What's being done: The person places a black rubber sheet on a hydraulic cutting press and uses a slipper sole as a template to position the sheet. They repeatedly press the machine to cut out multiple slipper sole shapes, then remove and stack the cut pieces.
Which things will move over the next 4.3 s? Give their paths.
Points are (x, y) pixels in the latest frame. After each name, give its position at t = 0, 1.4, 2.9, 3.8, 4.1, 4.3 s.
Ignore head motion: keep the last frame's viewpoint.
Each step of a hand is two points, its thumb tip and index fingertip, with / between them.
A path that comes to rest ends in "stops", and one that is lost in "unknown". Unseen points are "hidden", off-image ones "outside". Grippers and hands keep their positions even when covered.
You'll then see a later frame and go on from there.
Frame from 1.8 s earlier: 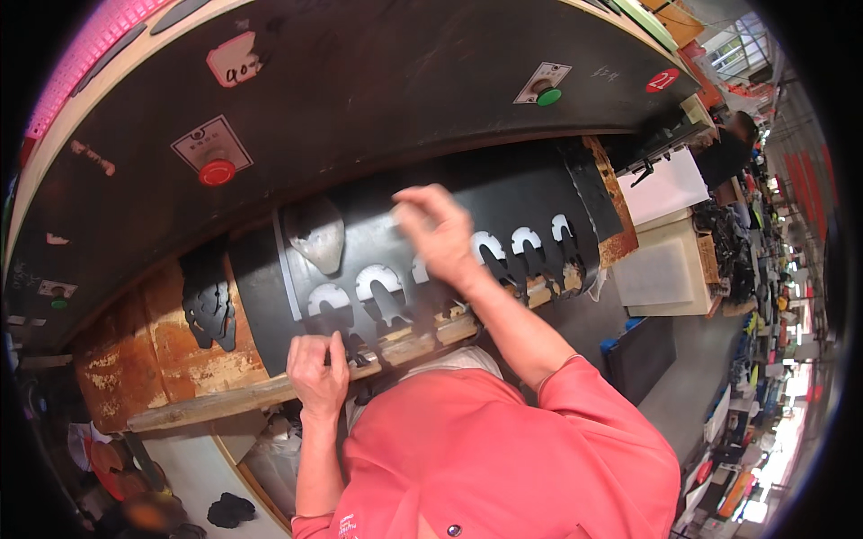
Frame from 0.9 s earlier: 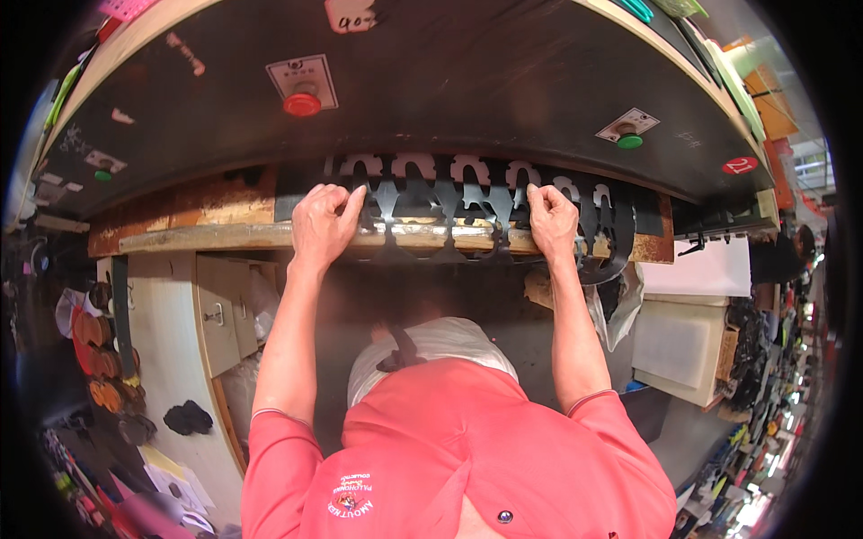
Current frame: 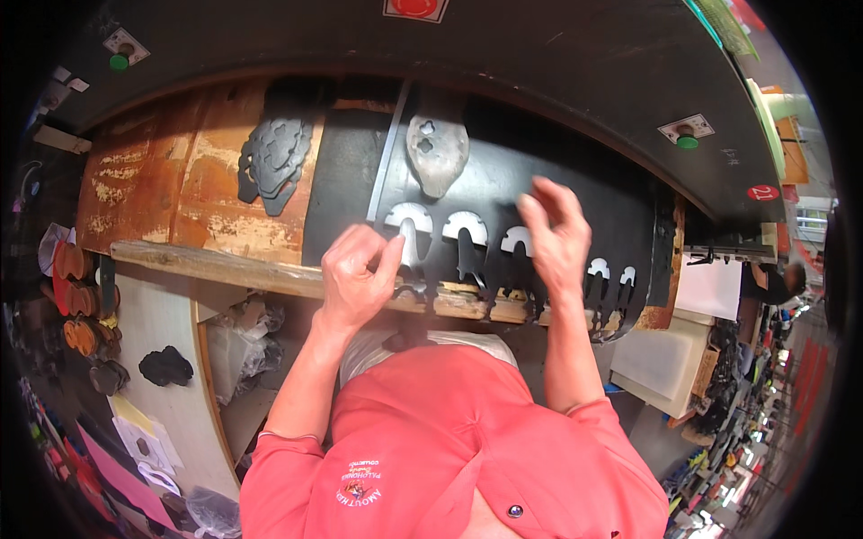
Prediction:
sole-shaped metal cutting die: (437, 146) (489, 126) (522, 127) (501, 160) (491, 169) (491, 169)
black rubber sheet: (506, 189) (561, 186) (576, 201) (579, 220) (554, 226) (540, 250)
sliding wooden press table: (371, 202) (377, 184) (377, 184) (439, 210) (457, 244) (455, 259)
black cut rubber sole piece: hidden (463, 164) (270, 152) stops
left hand: (398, 237)/(384, 252) (457, 164)/(461, 161) (430, 204)/(423, 156) (434, 274)/(426, 279) (421, 252)/(409, 261) (423, 244)/(407, 253)
right hand: (524, 203)/(535, 186) (491, 151)/(492, 123) (494, 173)/(519, 134) (489, 194)/(518, 164) (669, 193)/(662, 189) (677, 200)/(670, 201)

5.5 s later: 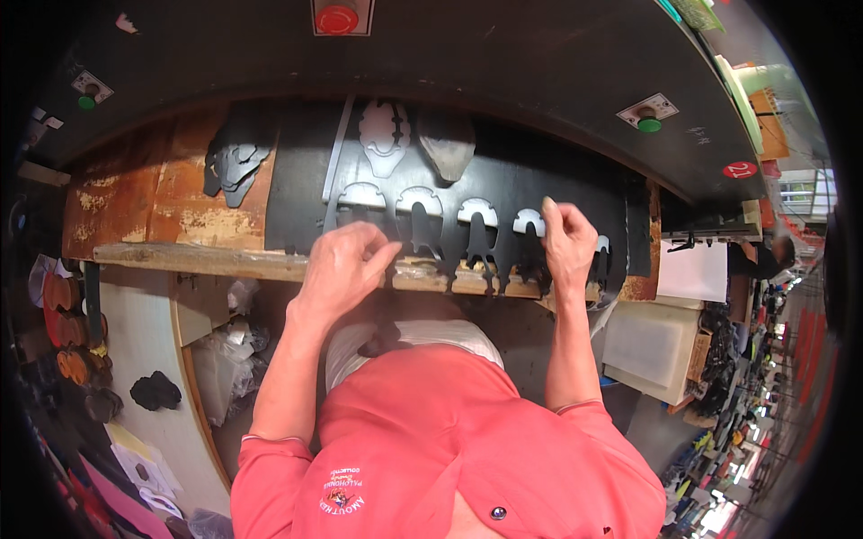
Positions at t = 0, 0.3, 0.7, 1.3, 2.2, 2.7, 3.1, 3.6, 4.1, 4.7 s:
sole-shaped metal cutting die: (446, 143) (445, 112) (478, 120) (493, 122) (500, 126) (509, 133) (488, 135) (483, 137) (482, 160) (482, 160)
black rubber sheet: (499, 182) (518, 161) (553, 159) (561, 181) (561, 181) (478, 200) (451, 207) (554, 193) (528, 199) (483, 216)
sliding wooden press table: (378, 202) (378, 150) (378, 150) (378, 150) (378, 150) (378, 150) (378, 150) (434, 171) (453, 210) (458, 264)
black cut rubber sole piece: hidden hidden hidden (484, 169) (256, 148) (238, 155) stops
left hand: (392, 244)/(380, 239) (408, 175)/(414, 147) (429, 188)/(424, 160) (477, 164)/(476, 161) (230, 165)/(225, 164) (408, 193)/(395, 140) (385, 194)/(372, 138) (407, 247)/(409, 226) (424, 255)/(412, 261) (426, 232)/(407, 241)
right hand: (541, 201)/(537, 210) (423, 163)/(452, 120) (480, 151)/(486, 120) (508, 141)/(499, 121) (517, 142)/(504, 121) (490, 171)/(513, 136) (469, 175)/(491, 136) (466, 183)/(502, 140) (612, 152)/(614, 151) (537, 230)/(538, 232)

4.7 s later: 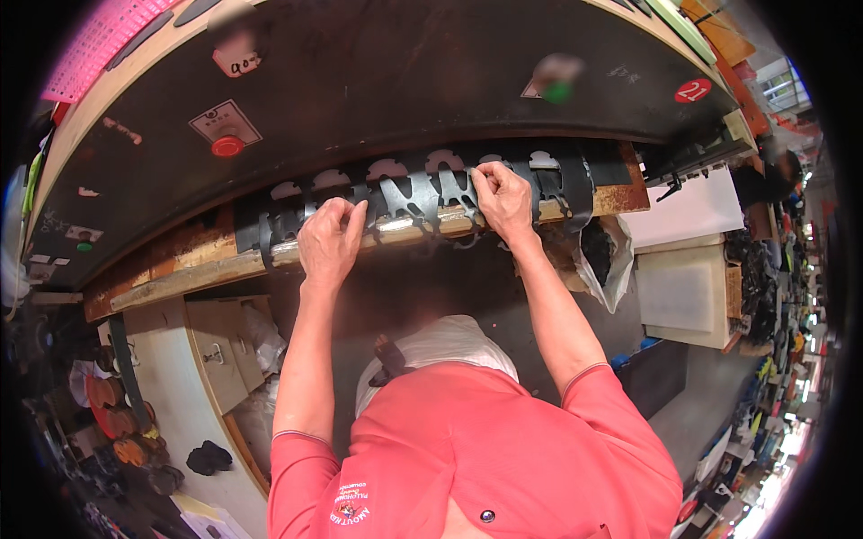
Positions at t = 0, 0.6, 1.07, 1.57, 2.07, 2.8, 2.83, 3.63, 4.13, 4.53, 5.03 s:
sole-shaped metal cutting die: (402, 134) (402, 134) (393, 114) (409, 99) (428, 103) (439, 102) (440, 103) (440, 100) (414, 105) (401, 103) (408, 115)
black rubber sheet: (418, 182) (418, 167) (390, 165) (409, 164) (433, 163) (437, 159) (437, 159) (435, 149) (399, 173) (388, 165) (398, 158)
sliding wooden press table: (378, 216) (349, 202) (314, 125) (314, 125) (314, 125) (314, 125) (314, 125) (314, 125) (314, 125) (314, 125) (361, 163)
black cut rubber sole piece: hidden hidden hidden (390, 120) (405, 125) (298, 96) (291, 104) (217, 203) stops
left hand: (362, 206)/(348, 219) (369, 220)/(356, 227) (374, 169)/(365, 143) (379, 180)/(373, 149) (392, 123)/(376, 98) (279, 73)/(285, 79) (269, 75)/(275, 78) (371, 162)/(359, 125) (321, 168)/(324, 139) (314, 168)/(315, 137) (374, 229)/(366, 231)
right hand: (474, 177)/(478, 180) (494, 172)/(494, 176) (387, 146)/(407, 107) (410, 130)/(420, 103) (434, 116)/(433, 100) (454, 116)/(447, 99) (453, 116)/(447, 99) (446, 119)/(451, 96) (409, 144)/(420, 105) (398, 145)/(410, 104) (421, 133)/(438, 102)

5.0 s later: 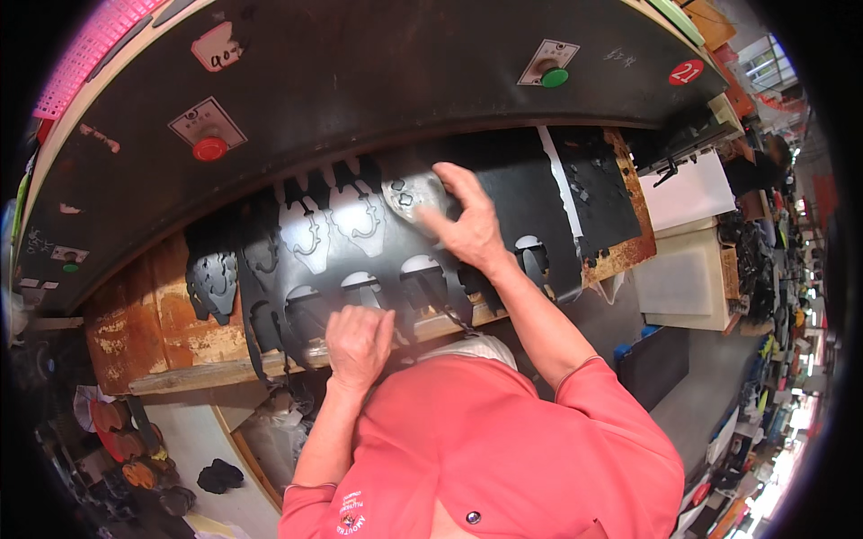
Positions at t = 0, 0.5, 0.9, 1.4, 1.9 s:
sole-shaped metal cutting die: (411, 189) (414, 198) (416, 205) (419, 214) (396, 174)
black rubber sheet: (405, 236) (438, 274) (427, 268) (409, 245) (409, 253)
sliding wooden press table: (371, 263) (401, 320) (399, 311) (375, 294) (353, 255)
left hand: (389, 313)/(383, 320) (375, 293)/(367, 302) (380, 292)/(369, 302) (387, 306)/(376, 315) (394, 249)/(382, 218)
right hand: (426, 208)/(441, 169) (539, 195)/(537, 197) (485, 247)/(495, 253) (495, 252)/(502, 259) (396, 220)/(409, 171)

